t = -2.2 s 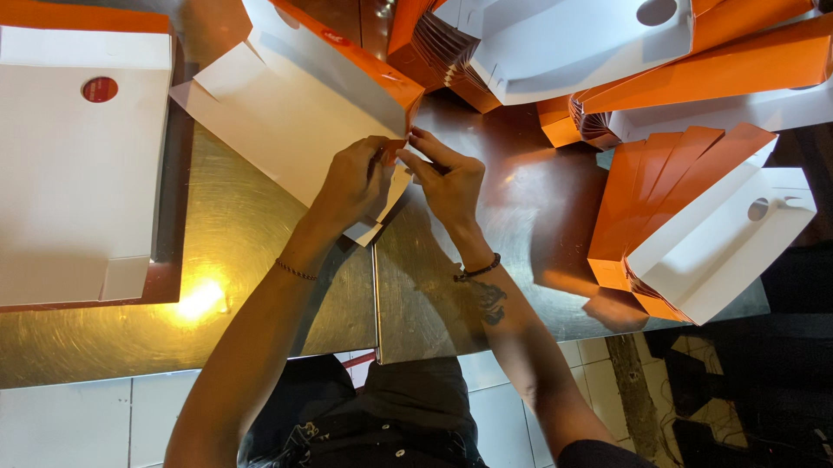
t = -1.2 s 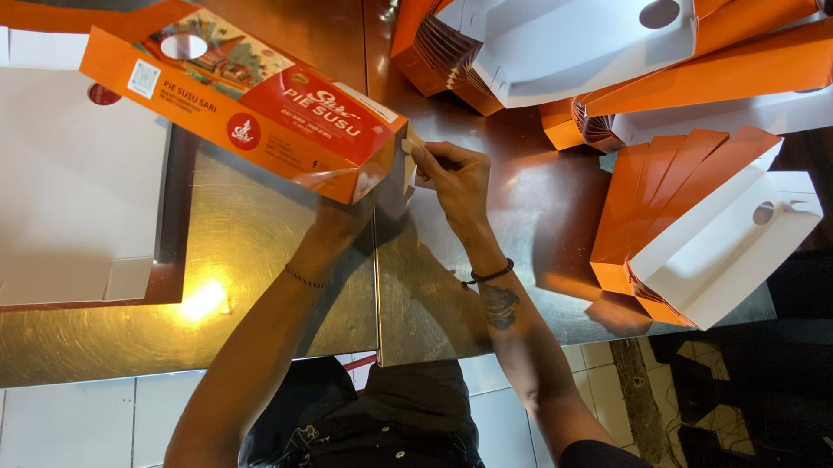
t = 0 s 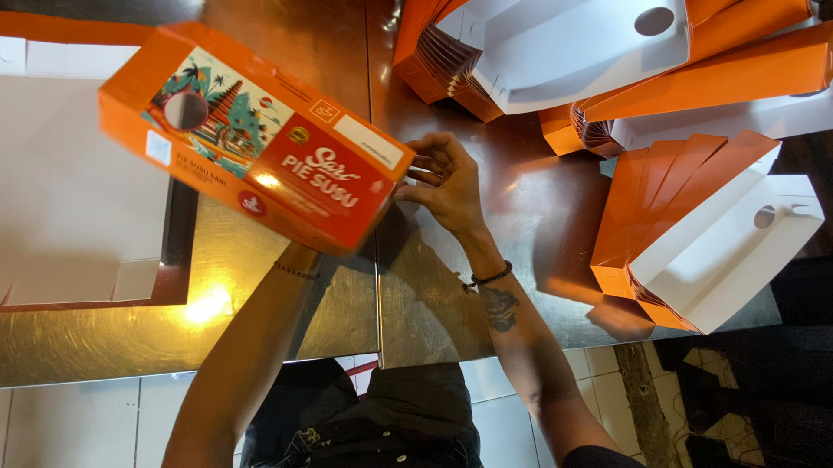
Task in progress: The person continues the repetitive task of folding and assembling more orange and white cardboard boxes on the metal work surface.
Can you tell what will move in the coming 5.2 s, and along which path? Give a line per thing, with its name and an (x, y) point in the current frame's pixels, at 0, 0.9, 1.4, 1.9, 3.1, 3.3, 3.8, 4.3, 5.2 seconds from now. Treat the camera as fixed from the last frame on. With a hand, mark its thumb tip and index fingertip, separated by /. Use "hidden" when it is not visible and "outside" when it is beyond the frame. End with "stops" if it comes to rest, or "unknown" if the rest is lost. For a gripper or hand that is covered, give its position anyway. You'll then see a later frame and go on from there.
orange and white cardboard box: (256, 137) (415, 61) (294, 100) (278, 118) (345, 68) (399, 112) (421, 78) (353, 177) (296, 157)
left hand: (402, 197)/(398, 197) (395, 154)/(399, 154) (384, 169)/(392, 161) (389, 201)/(393, 184) (388, 164)/(369, 108) (310, 113)/(247, 74) (344, 146)/(342, 121) (429, 194)/(420, 201) (383, 160)/(396, 153)
right hand: (391, 199)/(419, 156) (434, 158)/(449, 134) (414, 165)/(421, 154) (415, 159)/(409, 156) (451, 156)/(457, 153) (477, 160)/(476, 146) (532, 138)/(529, 119) (443, 247)/(419, 135) (419, 165)/(419, 165)

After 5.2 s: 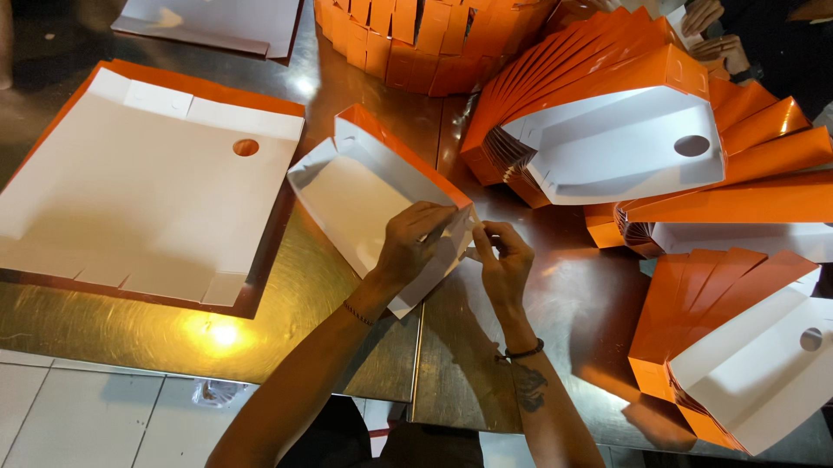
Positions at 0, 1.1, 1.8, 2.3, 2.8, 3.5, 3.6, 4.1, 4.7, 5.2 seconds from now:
orange and white cardboard box: (377, 211) (388, 210) (386, 230) (393, 173) (408, 185) (392, 189) (398, 194) (380, 189) (386, 188) (391, 189)
left hand: (449, 223)/(462, 219) (456, 228)/(468, 225) (461, 251)/(466, 245) (445, 206)/(446, 207) (457, 262)/(471, 238) (447, 230)/(451, 242) (448, 232)/(453, 244) (436, 230)/(437, 235) (438, 239)/(440, 240) (445, 247)/(441, 247)
right hand: (476, 233)/(476, 233) (471, 244)/(476, 244) (458, 249)/(471, 225) (452, 249)/(466, 220) (451, 243)/(471, 228) (458, 239)/(472, 230) (465, 236)/(467, 235) (451, 241)/(451, 238) (446, 255)/(445, 251) (448, 255)/(454, 256)

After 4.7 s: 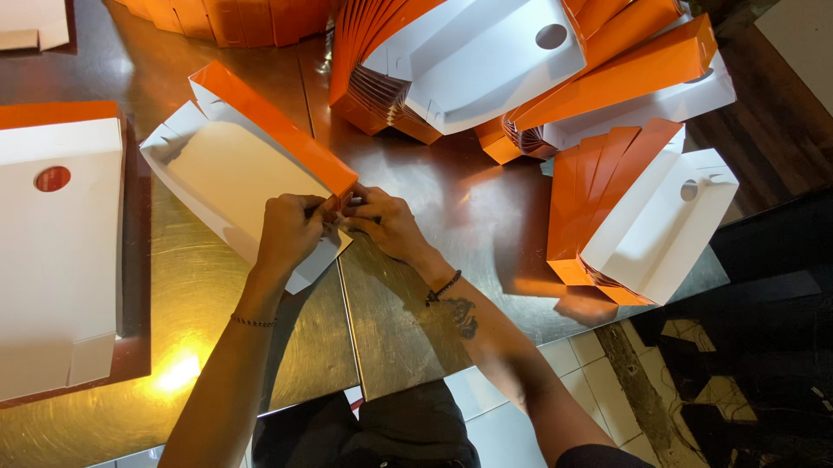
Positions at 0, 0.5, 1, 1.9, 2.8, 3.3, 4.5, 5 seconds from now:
orange and white cardboard box: (247, 175) (256, 174) (290, 147) (361, 92) (306, 105) (316, 114) (265, 136) (272, 121)
left hand: (330, 212)/(335, 211) (341, 217)/(339, 218) (395, 254)/(381, 208) (347, 203)/(355, 193) (347, 193)/(353, 201) (366, 199)/(369, 216) (364, 209)/(360, 197) (362, 210)/(346, 184)
right hand: (343, 226)/(341, 222) (348, 225)/(354, 223) (365, 211)/(377, 182) (412, 171)/(447, 135) (355, 222)/(361, 192) (360, 207)/(378, 195) (363, 218)/(368, 210) (359, 215)/(378, 196)

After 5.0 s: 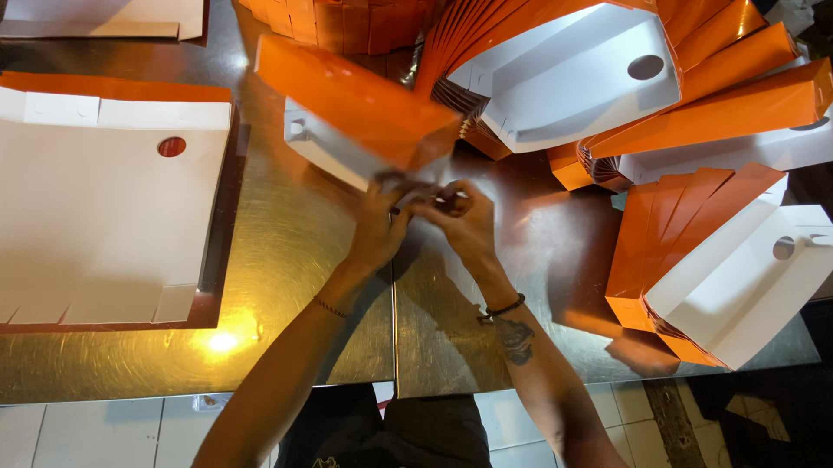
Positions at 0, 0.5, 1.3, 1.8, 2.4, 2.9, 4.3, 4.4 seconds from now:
orange and white cardboard box: (358, 120) (386, 128) (466, 161) (473, 217) (446, 165) (459, 211) (337, 163) (339, 164)
left hand: (425, 213)/(414, 186) (385, 183)/(362, 167) (435, 262)/(412, 191) (439, 238)/(460, 223) (417, 209)/(435, 183) (450, 260)/(477, 238) (288, 167)/(335, 135) (286, 168)/(334, 135)
right hand: (421, 217)/(442, 201) (440, 203)/(449, 209) (437, 230)/(449, 228) (499, 202)/(492, 198) (444, 217)/(442, 249) (476, 189)/(470, 214) (395, 254)/(393, 257) (398, 255)/(392, 259)

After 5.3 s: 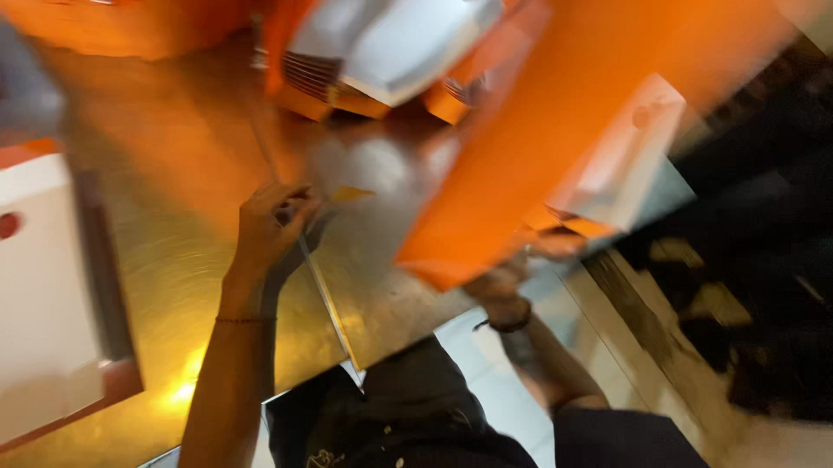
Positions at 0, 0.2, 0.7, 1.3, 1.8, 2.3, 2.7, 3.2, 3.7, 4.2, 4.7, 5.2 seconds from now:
orange and white cardboard box: (560, 137) (743, 157) (625, 141) (601, 152) stops
flat white creased box blank: (39, 299) (39, 299) outside outside outside outside outside outside outside stops
orange and white printed box blank: hidden hidden hidden hidden outside outside outside outside (61, 125) (181, 185) (160, 198) (148, 200)
left hand: (315, 209)/(310, 193) (408, 257)/(413, 217) (547, 213)/(521, 158) (57, 322)/outside outside (86, 371)/(63, 323) (27, 340)/(22, 332) unknown
right hand: (447, 246)/(432, 237) (613, 229)/(579, 219) (544, 224)/(531, 194) (375, 208)/(371, 204) (232, 336)/(219, 339) (247, 321)/(235, 324) (139, 354)/(77, 346) (78, 415)/(2, 360) (245, 213)/(250, 215) (317, 174)/(310, 155) (312, 173)/(324, 169) (321, 170)/(318, 173)

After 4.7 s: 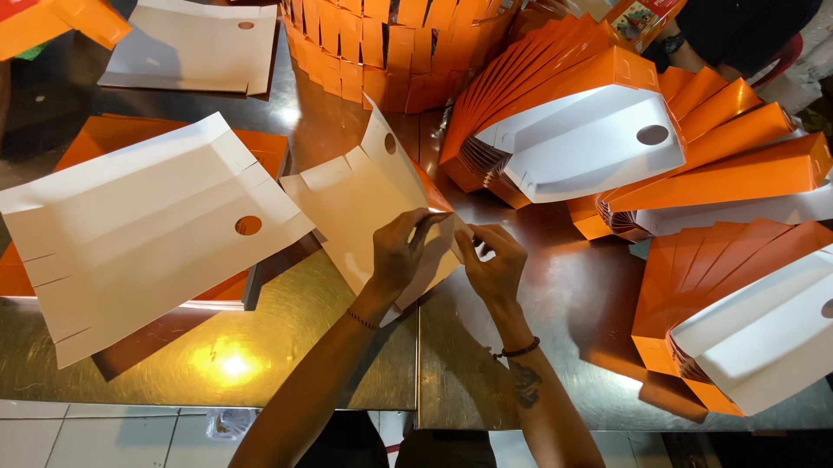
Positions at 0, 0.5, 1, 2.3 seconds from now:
orange and white printed box blank: (371, 214) (367, 213) (360, 213) (409, 189)
left hand: (436, 222)/(434, 220) (456, 235)/(461, 219) (451, 229)/(455, 232) (463, 246)/(458, 231)
right hand: (455, 236)/(466, 237) (464, 237)/(459, 238) (455, 246)/(458, 243) (439, 250)/(465, 227)

